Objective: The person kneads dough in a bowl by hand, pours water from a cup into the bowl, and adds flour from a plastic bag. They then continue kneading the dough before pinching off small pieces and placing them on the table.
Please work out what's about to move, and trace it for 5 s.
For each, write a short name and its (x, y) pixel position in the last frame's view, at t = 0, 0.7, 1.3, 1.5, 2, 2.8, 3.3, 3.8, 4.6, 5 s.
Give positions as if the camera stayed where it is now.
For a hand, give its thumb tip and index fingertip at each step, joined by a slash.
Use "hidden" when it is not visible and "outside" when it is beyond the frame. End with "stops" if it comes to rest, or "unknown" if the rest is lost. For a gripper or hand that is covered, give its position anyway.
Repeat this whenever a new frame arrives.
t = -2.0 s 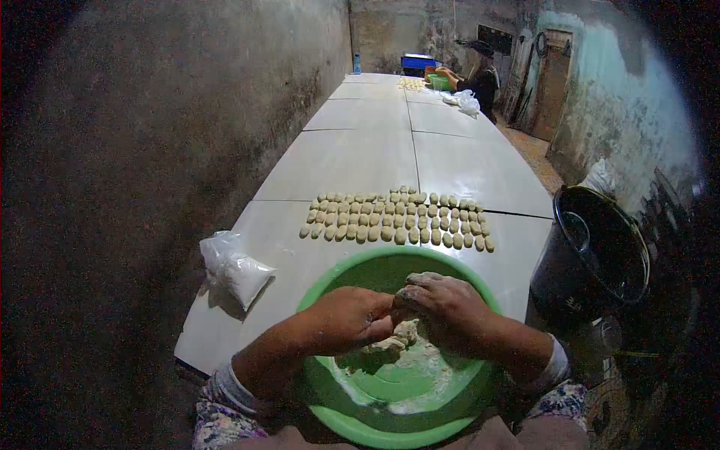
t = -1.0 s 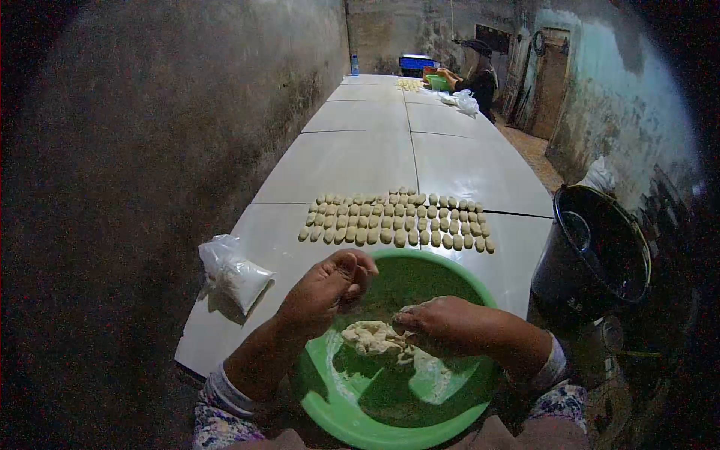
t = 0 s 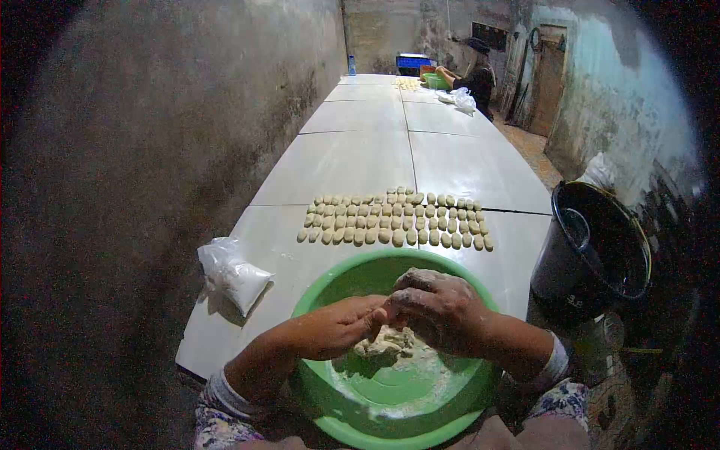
small oval dough piece: (373, 291) (376, 304) (389, 299) (394, 300) hidden hidden (361, 295) (370, 299) (379, 305) (385, 309)
left hand: (391, 315)/(403, 318) (385, 317)/(387, 275) (387, 307)/(391, 304) (384, 305)/(389, 303) (395, 322)/(406, 316) (352, 264)/(349, 304) (363, 269)/(378, 271) (374, 321)/(373, 251) (391, 314)/(394, 321) (388, 312)/(386, 317)
right hand: (401, 318)/(393, 301) (397, 321)/(388, 310) (407, 311)/(396, 304) (409, 313)/(396, 300) (407, 325)/(398, 316) (420, 333)/(408, 330) (414, 326)/(404, 320) (396, 320)/(376, 298) (402, 322)/(392, 304) (394, 322)/(389, 301)

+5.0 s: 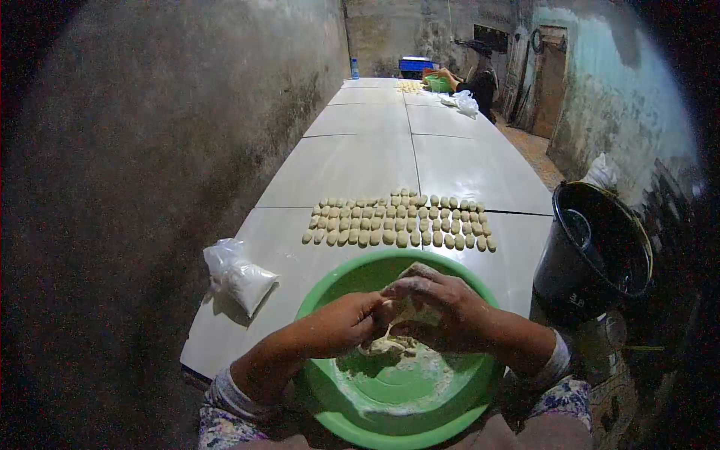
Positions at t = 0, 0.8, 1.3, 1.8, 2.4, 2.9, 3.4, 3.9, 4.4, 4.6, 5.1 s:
small oval dough piece: (389, 307) (395, 311) (399, 313) (404, 311) (402, 308) (398, 303) (399, 308) (390, 298) (393, 298) stops
left hand: (393, 310)/(390, 316) (394, 312)/(389, 325) (402, 319)/(396, 324) (402, 325)/(398, 323) (401, 313)/(396, 322) (400, 313)/(398, 319) (392, 312)/(393, 333) (385, 286)/(389, 318) (382, 297)/(384, 322) (392, 304)/(390, 322) (391, 298)/(385, 324)
right hand: (398, 319)/(394, 298) (401, 315)/(396, 305) (398, 308)/(405, 306) (407, 287)/(403, 299) (407, 286)/(405, 299) (402, 304)/(404, 298) (401, 317)/(395, 301) (398, 333)/(400, 244) (407, 303)/(398, 284) (406, 307)/(395, 290) (405, 312)/(394, 298)

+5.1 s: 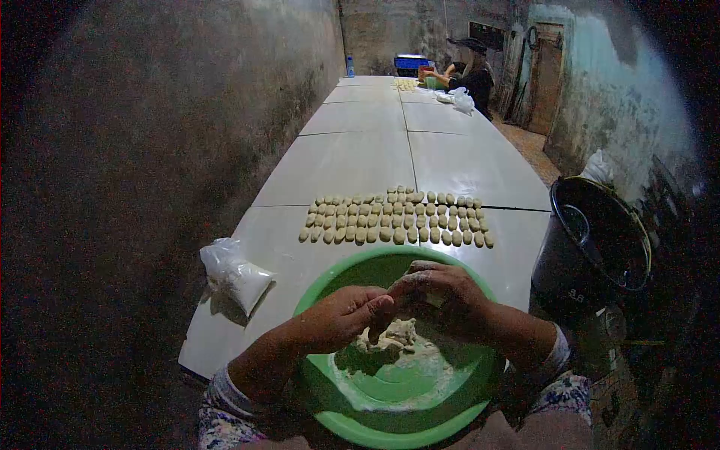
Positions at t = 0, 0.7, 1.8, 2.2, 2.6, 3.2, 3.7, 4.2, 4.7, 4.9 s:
green plastic bowl: (398, 349) (398, 349) (398, 349) (398, 349) (398, 349) (398, 349) (398, 349) (380, 340) (359, 331) (354, 325)
small oval dough piece: (394, 298) (397, 301) (401, 304) (397, 295) (394, 296) (400, 295) (391, 301) (436, 194) (395, 180) (382, 185)
left hand: (389, 294)/(384, 321) (397, 304)/(401, 309) (397, 306)/(396, 320) (391, 299)/(392, 317) (394, 303)/(393, 317) (395, 295)/(389, 311) (398, 310)/(386, 311) (335, 278)/(342, 248) (322, 271)/(335, 250) (320, 268)/(332, 251)
right hand: (403, 308)/(392, 295) (401, 295)/(395, 293) (400, 299)/(398, 306) (402, 284)/(395, 285) (403, 295)/(396, 290) (402, 298)/(394, 293) (408, 306)/(398, 291) (448, 182)/(439, 180) (393, 175)/(395, 167) (385, 181)/(381, 175)

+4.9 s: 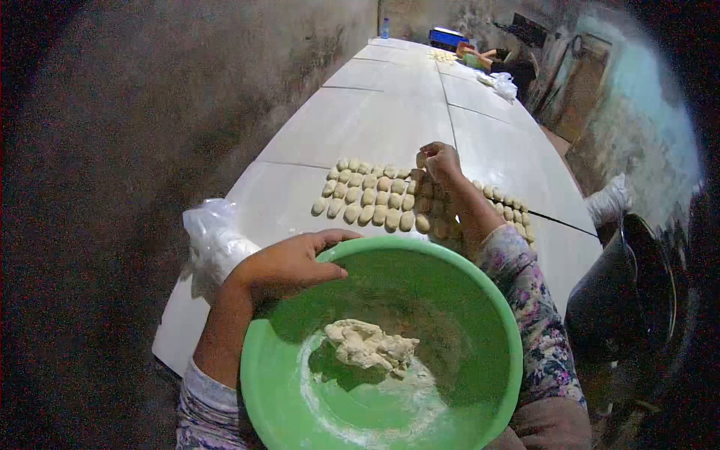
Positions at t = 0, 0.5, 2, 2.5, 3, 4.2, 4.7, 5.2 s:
green plastic bowl: (381, 355) (382, 356) (400, 380) (429, 400) stops
large lump of dough: (371, 345) (371, 345) (379, 355) (416, 376) (410, 381) (433, 387) (428, 384) (418, 372)
left hand: (346, 273)/(361, 245) (345, 274)/(362, 244) (372, 296)/(381, 264) (419, 401)/(458, 329) (392, 400)/(417, 368) (429, 400)/(439, 366) (424, 370)/(413, 360) (418, 303)/(377, 329)
right hand: (425, 156)/(420, 147) (435, 162)/(426, 153) (415, 364)/(410, 349) (445, 395)/(432, 362) (456, 389)/(430, 379) (448, 378)/(440, 351) (455, 360)/(451, 350) (464, 388)/(446, 380)

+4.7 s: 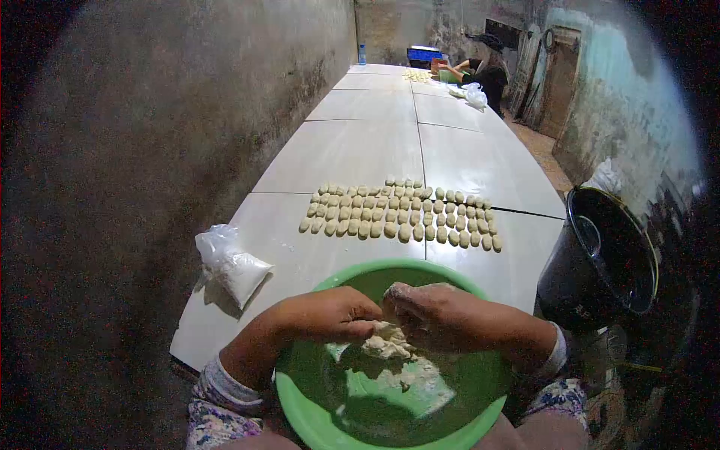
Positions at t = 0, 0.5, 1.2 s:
left hand: (377, 328)/(374, 327) (366, 276)/(340, 300) (381, 318)/(379, 312)
right hand: (400, 318)/(398, 312) (421, 350)/(406, 345) (403, 334)/(395, 318)

